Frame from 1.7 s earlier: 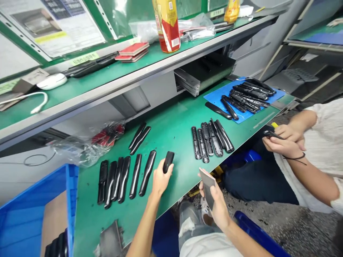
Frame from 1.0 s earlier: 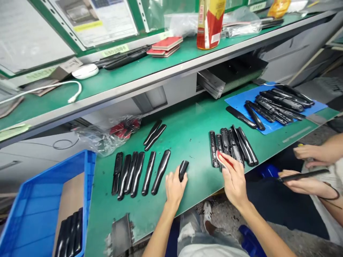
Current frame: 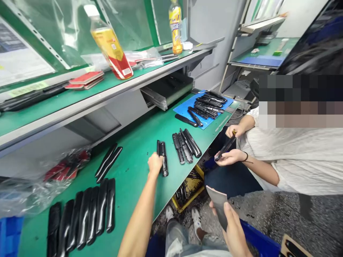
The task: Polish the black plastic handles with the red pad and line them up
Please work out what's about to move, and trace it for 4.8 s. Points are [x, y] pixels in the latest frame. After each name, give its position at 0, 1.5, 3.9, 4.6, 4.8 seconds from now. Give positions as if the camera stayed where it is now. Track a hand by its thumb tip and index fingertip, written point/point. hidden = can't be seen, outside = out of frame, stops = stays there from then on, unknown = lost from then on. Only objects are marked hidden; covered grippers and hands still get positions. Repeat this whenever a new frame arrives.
red sanding pad: [218, 205] [178, 178] [176, 254] [154, 195] [151, 229]
black plastic handle: [159, 151] outside [118, 244] [101, 249] [99, 247]
left hand: [163, 155]/[161, 154] outside [100, 229]/[104, 221] [83, 233]/[83, 231] [68, 235]/[69, 231]
right hand: [225, 204]/[212, 198] [180, 190]/[169, 182] outside/[173, 251] [160, 213]/[152, 196] [166, 234]/[153, 206]

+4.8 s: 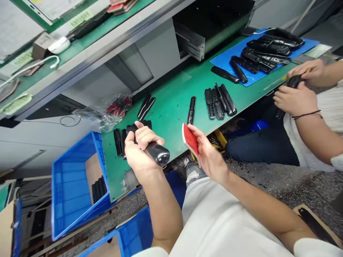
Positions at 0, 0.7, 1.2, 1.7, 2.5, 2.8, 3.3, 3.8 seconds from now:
red sanding pad: [190, 139] [179, 151] [203, 155] [185, 140] [200, 140] [227, 145] [226, 157] [210, 101]
black plastic handle: [150, 146] [143, 152] hidden hidden [156, 118] [160, 128] stops
black plastic handle: [191, 111] [191, 111] [191, 111] [191, 111] [191, 111] [189, 107] [212, 134] [230, 194]
left hand: [133, 130]/[134, 124] [114, 141]/[113, 132] [119, 137]/[117, 131] [106, 130]/[113, 115] [161, 125]/[157, 122] [179, 114]/[182, 109] [189, 129]/[189, 121] [190, 161]/[197, 155]
right hand: [205, 143]/[192, 127] [175, 139]/[181, 138] [211, 139]/[198, 144] [185, 133]/[185, 128] [203, 152]/[195, 140] [230, 146]/[221, 139] [229, 171]/[226, 156] [219, 109]/[204, 100]

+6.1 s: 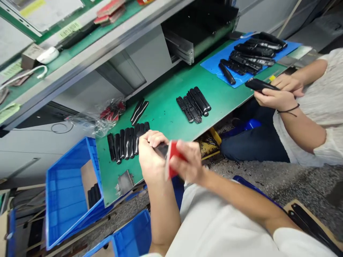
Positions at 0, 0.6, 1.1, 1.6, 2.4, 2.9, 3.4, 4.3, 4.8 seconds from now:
red sanding pad: hidden [179, 141] [182, 140] [172, 137] [224, 150] [232, 150] [179, 128] hidden hidden
black plastic handle: [160, 148] [152, 144] [123, 156] [148, 143] [155, 132] stops
black plastic handle: [185, 109] [185, 109] [185, 109] [185, 109] [185, 109] [174, 125] [171, 181] [166, 159] [145, 172]
left hand: [151, 133]/[143, 142] [146, 128]/[142, 128] [127, 126]/[120, 125] [137, 126]/[135, 122] [177, 110]/[173, 106] [171, 115]/[175, 116] [177, 145]/[180, 143] [164, 164]/[169, 144] [132, 214]/[146, 170]

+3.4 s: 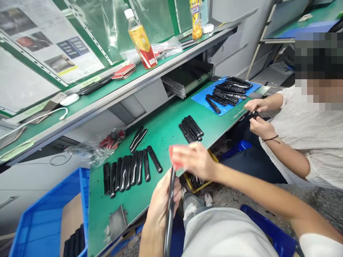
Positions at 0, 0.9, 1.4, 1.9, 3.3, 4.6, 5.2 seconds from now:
red sanding pad: [176, 157] hidden hidden [180, 184] [148, 185] [193, 162] [191, 160]
black plastic handle: [170, 211] [163, 188] [143, 206] [128, 199] [130, 169] [148, 168] [157, 169]
left hand: [174, 173]/[177, 170] [164, 193]/[168, 172] [135, 247]/[147, 200] [111, 188]/[114, 183] [126, 164]/[122, 166] [145, 151]/[142, 158] [157, 148]/[150, 155]

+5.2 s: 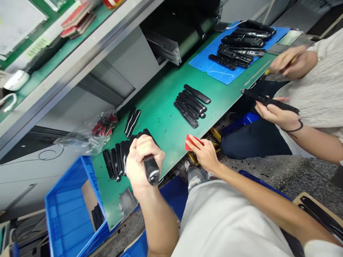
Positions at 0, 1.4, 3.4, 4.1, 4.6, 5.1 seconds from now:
red sanding pad: [192, 143] [247, 155] [192, 134] [176, 214] [184, 138] [196, 135]
black plastic handle: [148, 163] [151, 141] [151, 156] stops
black plastic handle: [186, 114] [186, 114] [175, 212] [158, 217] [144, 220] [178, 199]
left hand: [146, 136]/[138, 146] [166, 129]/[163, 120] [171, 196]/[178, 176] unknown
right hand: [194, 148]/[183, 141] [263, 144]/[233, 144] [200, 139]/[186, 135] [191, 241]/[171, 219] [194, 137]/[177, 135] [203, 159]/[192, 144]

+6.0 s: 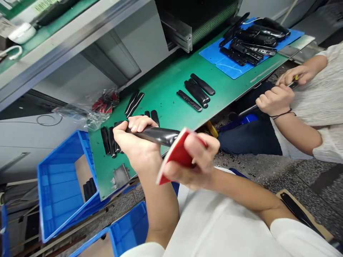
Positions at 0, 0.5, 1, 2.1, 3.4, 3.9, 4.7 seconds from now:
red sanding pad: [177, 156] [186, 102] [184, 134] [188, 150] [225, 131] [243, 132] [200, 102]
black plastic handle: [153, 135] [146, 145] [147, 140] [145, 137] [160, 120] [164, 105] [164, 105]
black plastic handle: [189, 101] [189, 101] [189, 101] [189, 101] [189, 101] [184, 99] [167, 161]
left hand: [126, 120]/[127, 128] [131, 122]/[127, 129] [143, 117]/[133, 117] [126, 112]/[126, 114] [170, 105]/[167, 100] [172, 101]/[175, 102] [166, 149]/[176, 139]
right hand: [172, 155]/[165, 139] [189, 121]/[179, 101] [184, 149]/[173, 121] [193, 162]/[188, 149] [223, 136]/[221, 123] [241, 138]/[243, 126] [207, 110]/[193, 97]

